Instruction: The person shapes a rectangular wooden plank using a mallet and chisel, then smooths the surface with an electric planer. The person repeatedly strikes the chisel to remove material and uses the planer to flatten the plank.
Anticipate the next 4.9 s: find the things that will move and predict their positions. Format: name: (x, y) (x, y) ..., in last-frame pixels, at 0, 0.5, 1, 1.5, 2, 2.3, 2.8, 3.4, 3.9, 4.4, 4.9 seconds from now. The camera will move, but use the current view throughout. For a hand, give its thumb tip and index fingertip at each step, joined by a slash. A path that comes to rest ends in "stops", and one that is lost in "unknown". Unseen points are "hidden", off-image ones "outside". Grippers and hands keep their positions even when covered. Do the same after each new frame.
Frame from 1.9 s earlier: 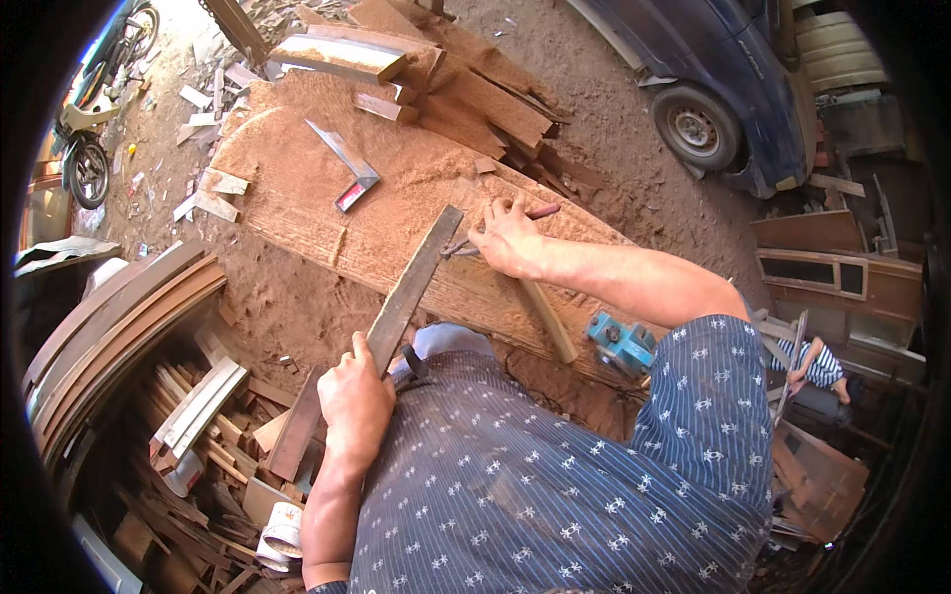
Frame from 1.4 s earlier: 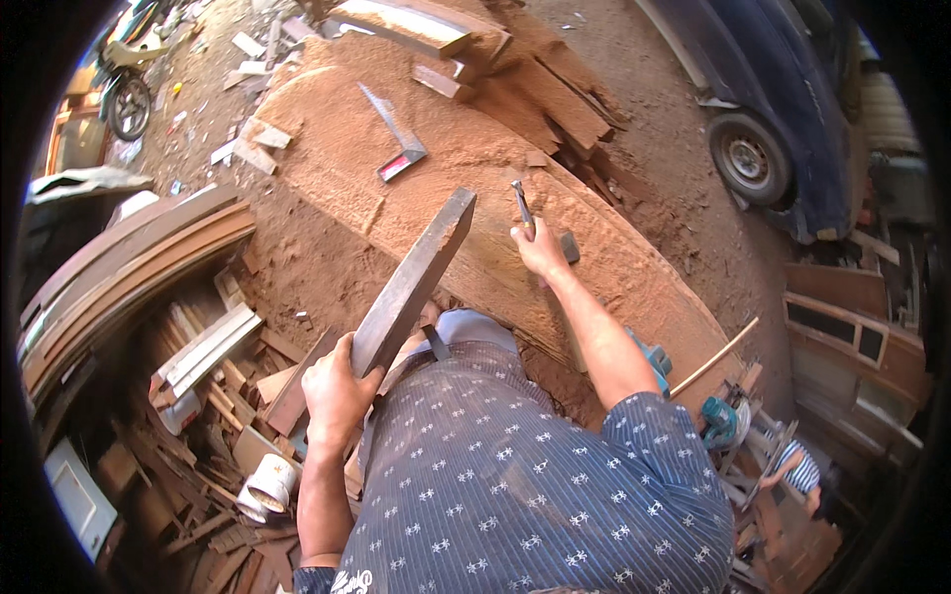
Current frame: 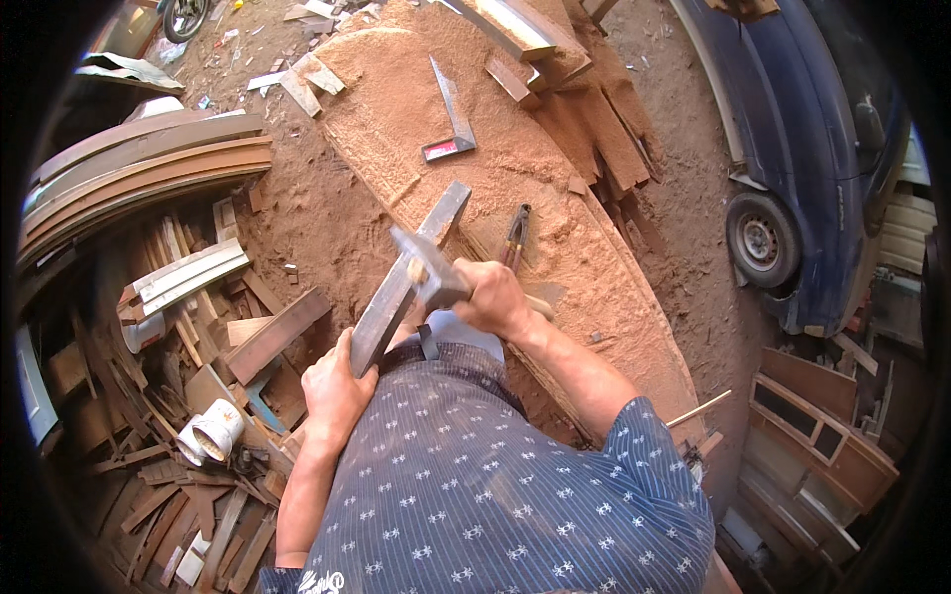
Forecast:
wooden-handled hatchet: (468, 288) (443, 303) (464, 269) (485, 247) (457, 254) (482, 244) (462, 257) (443, 300) (469, 258) (507, 235) (535, 243)
left hand: (374, 369)/(349, 330) (373, 372)/(349, 331) (371, 376)/(346, 336) (372, 375)/(348, 335) (376, 372)/(351, 328) (375, 375)/(351, 334) (378, 379)/(352, 337) (384, 380)/(356, 338) (391, 380)/(360, 338) stops
right hand: (454, 286)/(458, 276) (427, 309)/(433, 305) (446, 288)/(449, 278) (470, 253)/(474, 250) (442, 273)/(446, 260) (466, 257)/(473, 255) (446, 274)/(448, 273) (430, 305)/(439, 299) (452, 271)/(461, 266) (491, 239)/(490, 240) (501, 203)/(503, 221)

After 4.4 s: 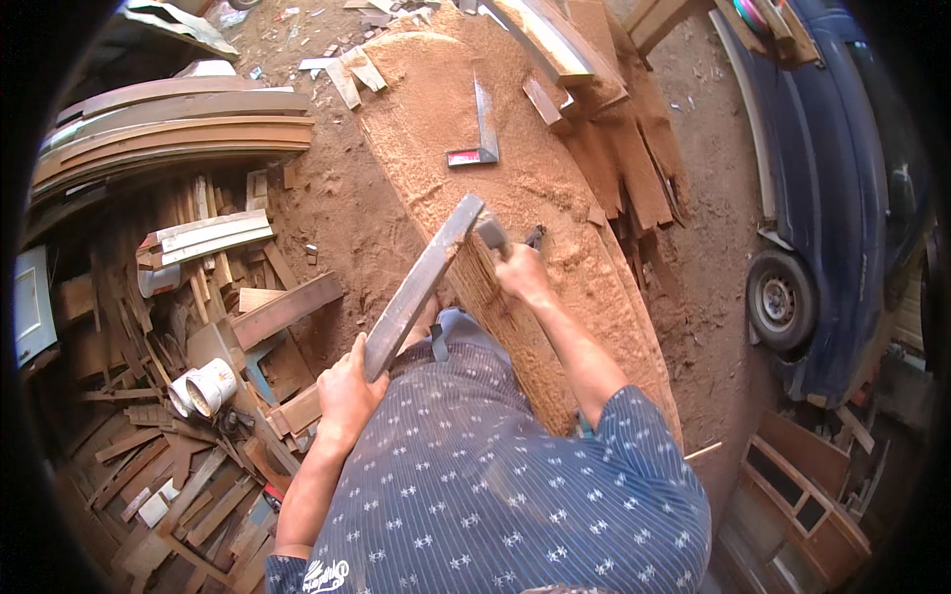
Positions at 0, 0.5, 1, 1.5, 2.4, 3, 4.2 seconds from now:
rectangular wooden plank: (422, 282) (415, 281) (410, 283) (405, 283) (417, 275) (401, 266) (410, 273)
red-handled pincers: (532, 245) (532, 245) (532, 245) (532, 245) (518, 261) (508, 259) (510, 220)
wooden-handled hatchet: (505, 255) (531, 267) (524, 242) (513, 259) (578, 317) stops
left hand: (382, 372)/(356, 329) (378, 374)/(353, 334) (372, 374)/(349, 332) (365, 378)/(342, 334) (381, 346)/(362, 297) (365, 312)/(363, 271) (376, 335)/(362, 286)
right hand: (495, 257)/(495, 258) (509, 224)/(511, 242) (479, 216)/(494, 228) (464, 237)/(485, 248) (502, 274)/(540, 265) (549, 273)/(548, 241) (539, 220)/(538, 204)

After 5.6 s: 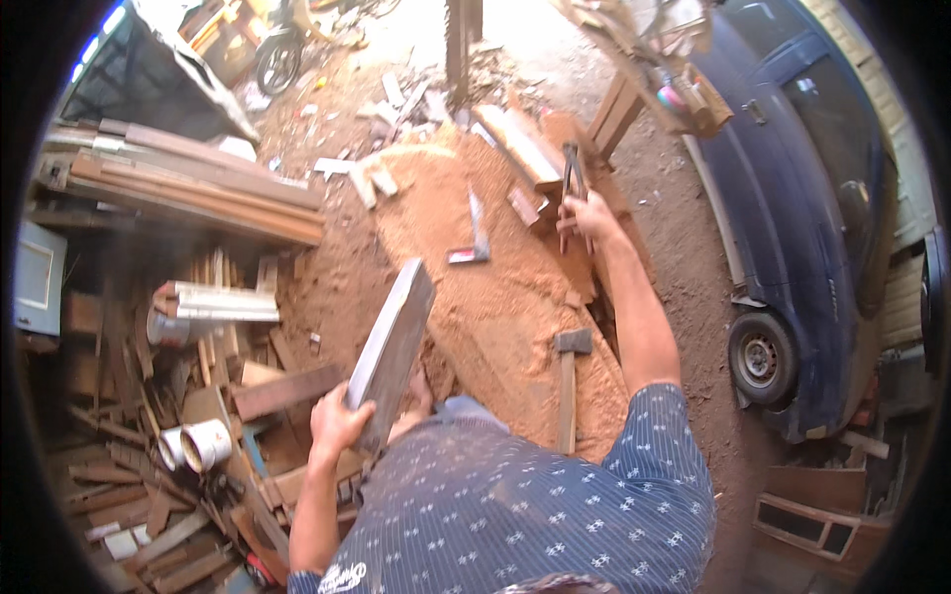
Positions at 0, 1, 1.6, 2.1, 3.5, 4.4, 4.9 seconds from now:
rectangular wooden plank: (391, 345) (369, 359) (371, 342) (354, 333) (349, 333) (340, 322) (354, 323)
red-handled pincers: (572, 190) (523, 353) stops
wooden-handled hatchet: (568, 379) (566, 377) (436, 367) (398, 385) (397, 342) (410, 369) (573, 363)
left hand: (373, 408)/(351, 387) (377, 436)/(356, 398) (370, 440)/(352, 404) (320, 398)/(317, 382) (296, 369)/(312, 369) (297, 368)/(317, 371) (353, 378)/(363, 381)
right hand: (564, 199)/(563, 203) (565, 357)/(571, 364) (446, 373)/(448, 372) (413, 405)/(409, 395) (407, 358)/(413, 358) (410, 375)/(415, 370) (562, 359)/(578, 353)

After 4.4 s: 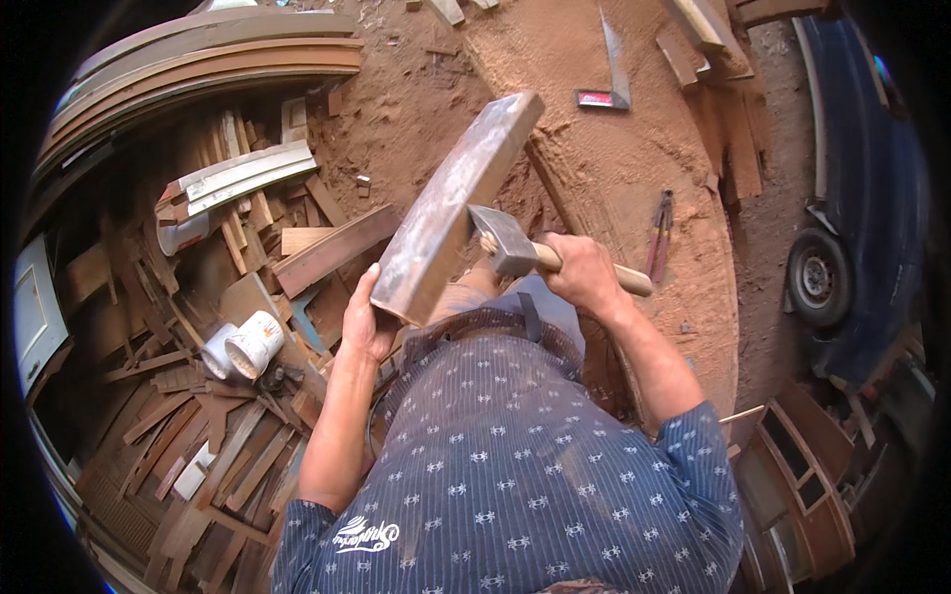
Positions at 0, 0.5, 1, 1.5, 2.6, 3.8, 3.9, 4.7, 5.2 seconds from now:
rectangular wooden plank: (453, 205) (507, 227) (526, 99) (554, 83) (540, 139) (518, 97) stops
red-handled pincers: (660, 235) (660, 235) (668, 212) (694, 196) (686, 171) stops
wooden-handled hatchet: (550, 260) (699, 248) stops
teal electric planer: (683, 415) (683, 415) (683, 415) (683, 415) (686, 444) (569, 246) (559, 219) (475, 38) (564, 257)
left hand: (377, 267)/(402, 259) (475, 282)/(479, 273) (473, 95)/(509, 106) (509, 77)/(551, 98) (552, 190)/(512, 174) (477, 279)/(468, 273) (477, 289)/(472, 284) (336, 425)/(383, 462) outside/(370, 544)
right hand: (542, 263)/(550, 255) (686, 239)/(702, 236) (652, 233)/(673, 217) (684, 266)/(700, 260) (684, 411)/(688, 409) (587, 238)/(587, 244) (581, 214)/(581, 223) (469, 7)/(477, 28) (603, 254)/(600, 255)

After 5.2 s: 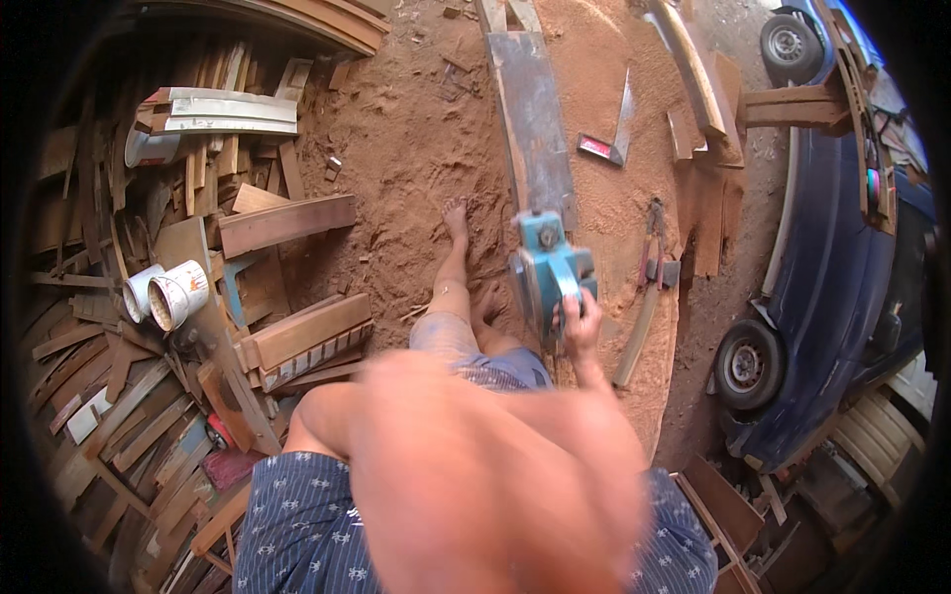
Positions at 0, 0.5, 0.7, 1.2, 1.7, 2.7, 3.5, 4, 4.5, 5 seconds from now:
teal electric planer: (553, 276) (531, 130) (513, 56) (540, 153) (562, 250) (510, 22) (590, 284) (566, 171) (532, 33) (581, 236)
left hand: outside/(492, 560) (400, 285)/(389, 282) (395, 274)/(384, 272) (508, 156)/(498, 145) (548, 222)/(552, 199) (442, 185)/(427, 161) (571, 259)/(592, 246) (543, 181)/(524, 153) (405, 236)/(384, 225) (508, 215)/(490, 199)
right hand: (567, 294)/(562, 295) (543, 124)/(537, 138) (525, 29)/(523, 49) (550, 155)/(543, 162) (562, 268)/(558, 271) outside/(518, 23) (597, 306)/(590, 306) (579, 191)/(569, 203) outside/(537, 26) (599, 260)/(585, 272)

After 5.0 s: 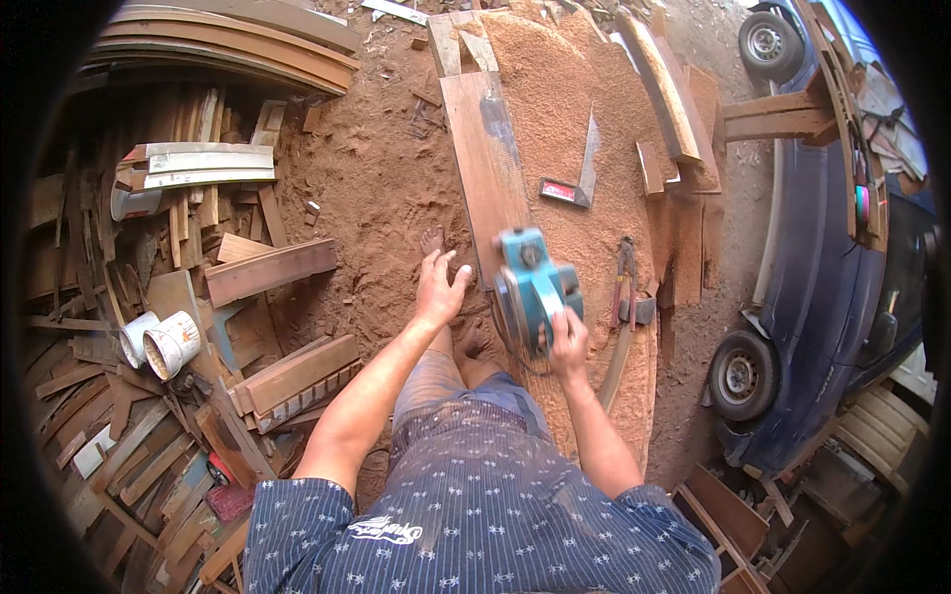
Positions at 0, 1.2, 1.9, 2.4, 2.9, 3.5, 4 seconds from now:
teal electric planer: (535, 294) (498, 150) (504, 235) (475, 82) (515, 242) (508, 190) (492, 82)
left hand: (468, 269)/(451, 253) (466, 279)/(457, 269) (379, 330)/(374, 332) (371, 312)/(365, 312) (434, 271)/(428, 267) (479, 282)/(464, 261) (478, 288)/(466, 267)
right hand: (559, 311)/(547, 322) (513, 131)/(505, 147) (518, 240)/(511, 251) (485, 37)/(479, 62) (531, 253)/(520, 261) (524, 186)/(515, 202) (504, 53)/(500, 79)

